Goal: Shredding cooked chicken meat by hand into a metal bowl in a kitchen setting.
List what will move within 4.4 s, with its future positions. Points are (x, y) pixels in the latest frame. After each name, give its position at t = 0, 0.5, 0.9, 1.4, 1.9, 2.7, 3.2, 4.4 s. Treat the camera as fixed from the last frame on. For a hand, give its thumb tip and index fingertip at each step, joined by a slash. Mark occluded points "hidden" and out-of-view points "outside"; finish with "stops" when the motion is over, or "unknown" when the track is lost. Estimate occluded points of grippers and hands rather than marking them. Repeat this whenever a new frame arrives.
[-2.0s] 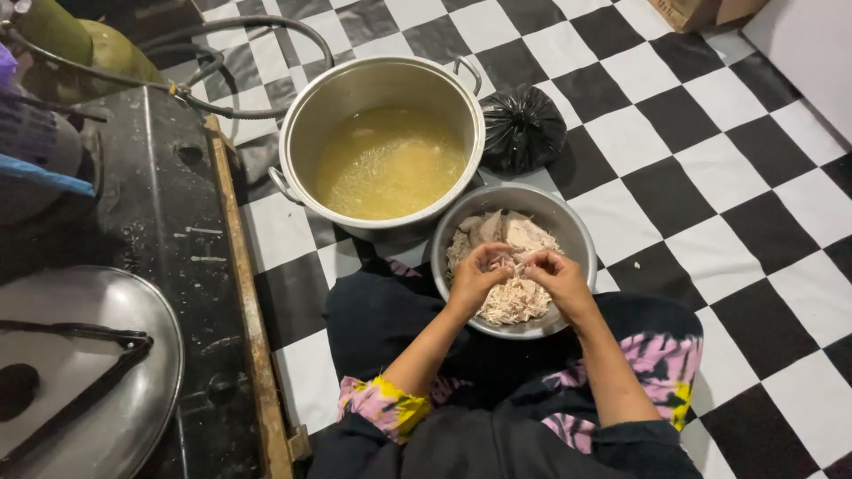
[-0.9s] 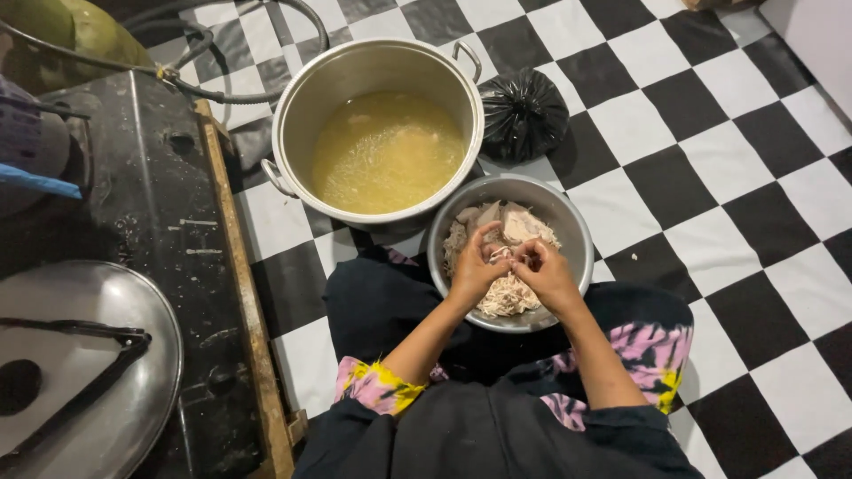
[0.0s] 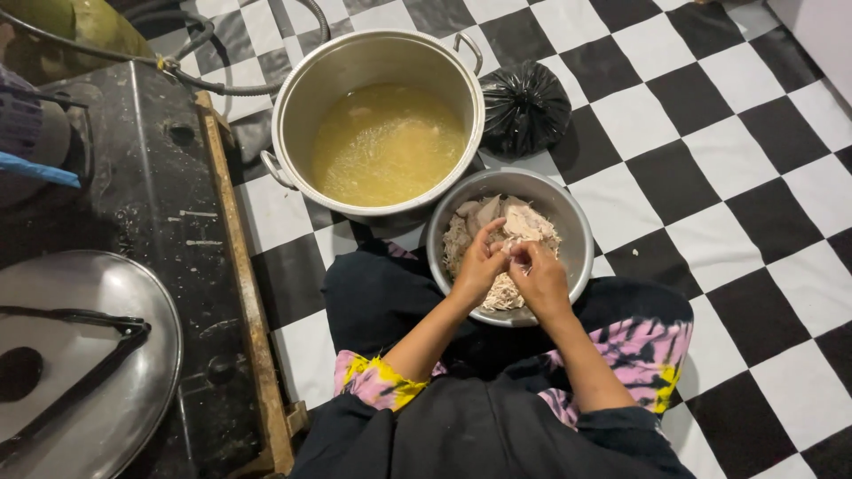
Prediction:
left hand: (506, 251)/(499, 219) (513, 255)/(500, 224) (515, 260)/(498, 218) (517, 265)/(501, 220) (513, 254)/(499, 219) (516, 264)/(503, 224) (504, 258)/(504, 231) (519, 263)/(507, 230)
right hand: (510, 264)/(512, 255) (531, 262)/(528, 252) (525, 263)/(527, 247) (526, 264)/(526, 240) (508, 258)/(520, 249) (514, 262)/(523, 246) (540, 257)/(535, 248) (518, 266)/(524, 248)

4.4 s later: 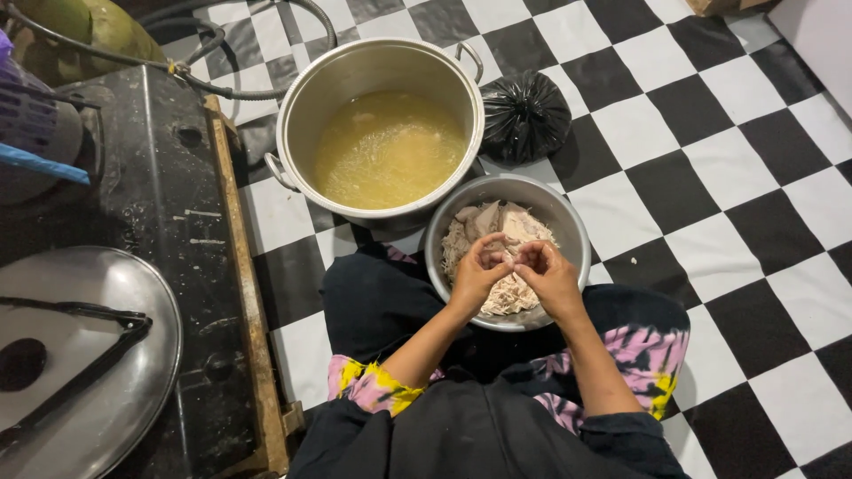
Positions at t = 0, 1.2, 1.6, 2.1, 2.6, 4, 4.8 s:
left hand: (514, 267)/(503, 234) (507, 267)/(499, 234) (506, 262)/(502, 239) (511, 268)/(496, 231) (512, 268)/(496, 230) (511, 270)/(488, 221) (510, 269)/(486, 223)
right hand: (513, 270)/(519, 252) (517, 271)/(518, 263) (531, 262)/(523, 257) (524, 263)/(520, 254) (524, 263)/(519, 255) (514, 271)/(513, 261) (523, 265)/(522, 257)

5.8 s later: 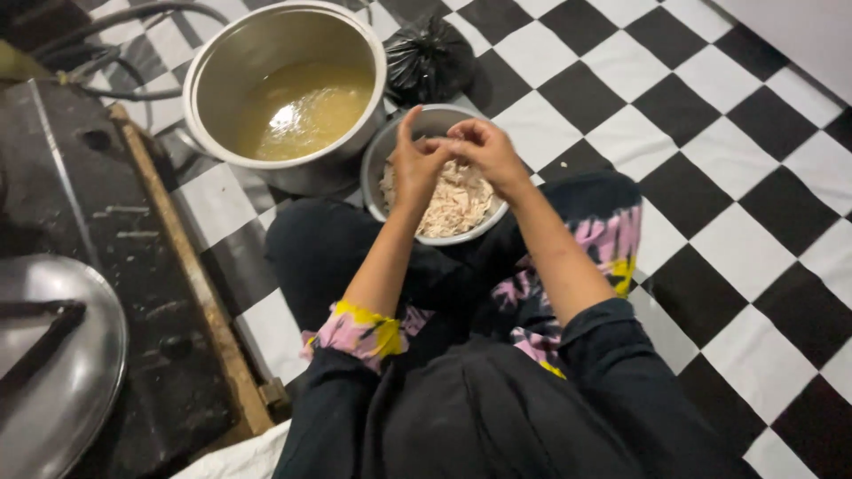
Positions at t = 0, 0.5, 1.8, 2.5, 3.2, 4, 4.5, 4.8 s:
piece of cooked chicken: hidden hidden hidden hidden (448, 170) (452, 153) (458, 141) (448, 148)
left hand: (456, 147)/(421, 107) (430, 148)/(423, 137) (432, 152)/(423, 120) (417, 159)/(420, 145) (435, 159)/(436, 164) (435, 164)/(437, 149) (445, 155)/(440, 129) (443, 156)/(440, 123)
right hand: (448, 146)/(451, 132) (455, 144)/(450, 138) (435, 156)/(440, 144) (455, 168)/(456, 160) (456, 181)/(453, 171) (471, 160)/(470, 149) (482, 142)/(481, 133) (453, 162)/(456, 146)

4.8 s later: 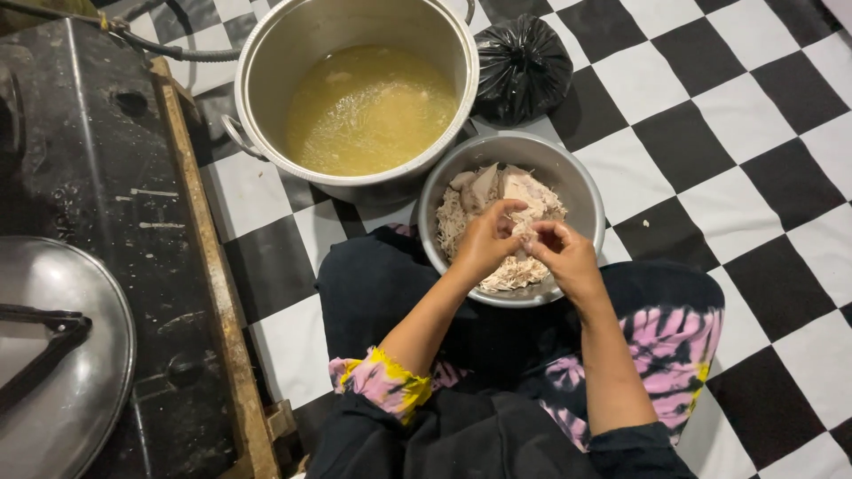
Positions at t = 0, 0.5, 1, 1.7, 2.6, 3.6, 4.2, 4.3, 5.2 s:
left hand: (517, 245)/(522, 203) (524, 241)/(513, 199) (532, 241)/(514, 189) (530, 242)/(519, 187) (522, 241)/(511, 185) (522, 240)/(511, 187) (523, 237)/(504, 180) (522, 235)/(502, 179) (531, 247)/(508, 188)
right hand: (525, 248)/(532, 228) (534, 239)/(541, 218) (546, 236)/(559, 213) (537, 243)/(539, 219) (534, 243)/(536, 227) (551, 239)/(553, 227) (536, 244)/(541, 235) stops

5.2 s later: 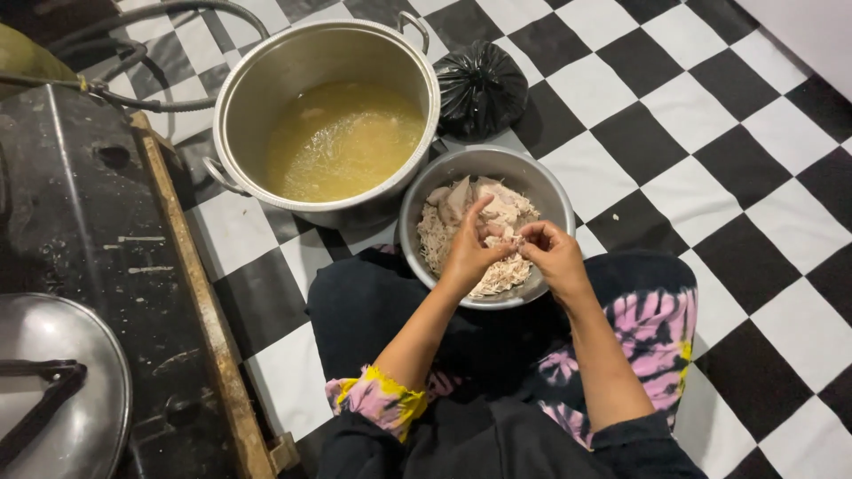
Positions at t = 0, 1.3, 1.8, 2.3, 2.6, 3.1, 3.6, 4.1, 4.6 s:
right hand: (517, 251)/(519, 234) (524, 236)/(526, 225) (514, 249)/(517, 232) (521, 248)/(523, 241) (524, 240)/(524, 229) (525, 243)/(520, 230) (532, 242)/(527, 232) (519, 240)/(517, 229) (522, 246)/(517, 225)

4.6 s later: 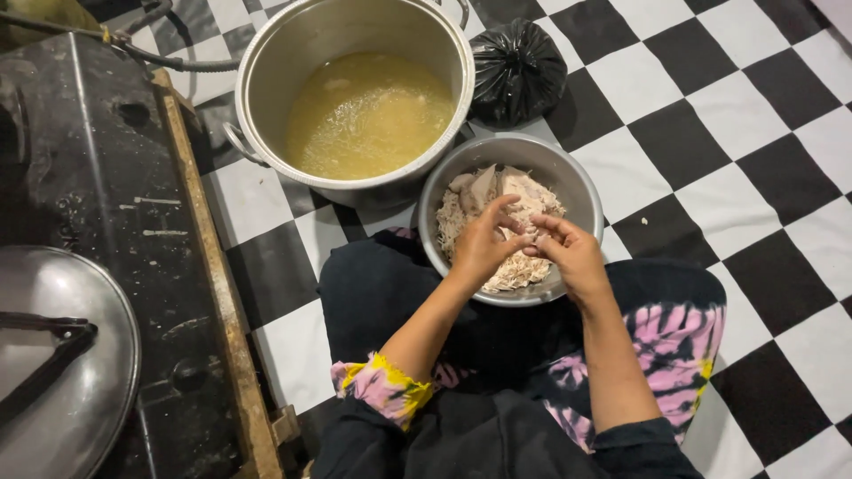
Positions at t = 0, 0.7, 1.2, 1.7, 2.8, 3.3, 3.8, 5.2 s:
piece of cooked chicken: hidden hidden (500, 230) (507, 229) (481, 201) (499, 216) (508, 222) (515, 220)
left hand: (528, 245)/(518, 199) (477, 236)/(483, 204) (493, 242)/(495, 190) (515, 238)/(504, 190) (487, 208)/(473, 176) (504, 224)/(491, 182) (518, 231)/(499, 179) (518, 229)/(491, 167)
right hand: (539, 243)/(537, 220) (523, 250)/(505, 237) (519, 259)/(516, 250) (537, 225)/(535, 221) (496, 263)/(496, 255) (524, 241)/(527, 239) (520, 230)/(524, 215) (525, 235)/(533, 220)

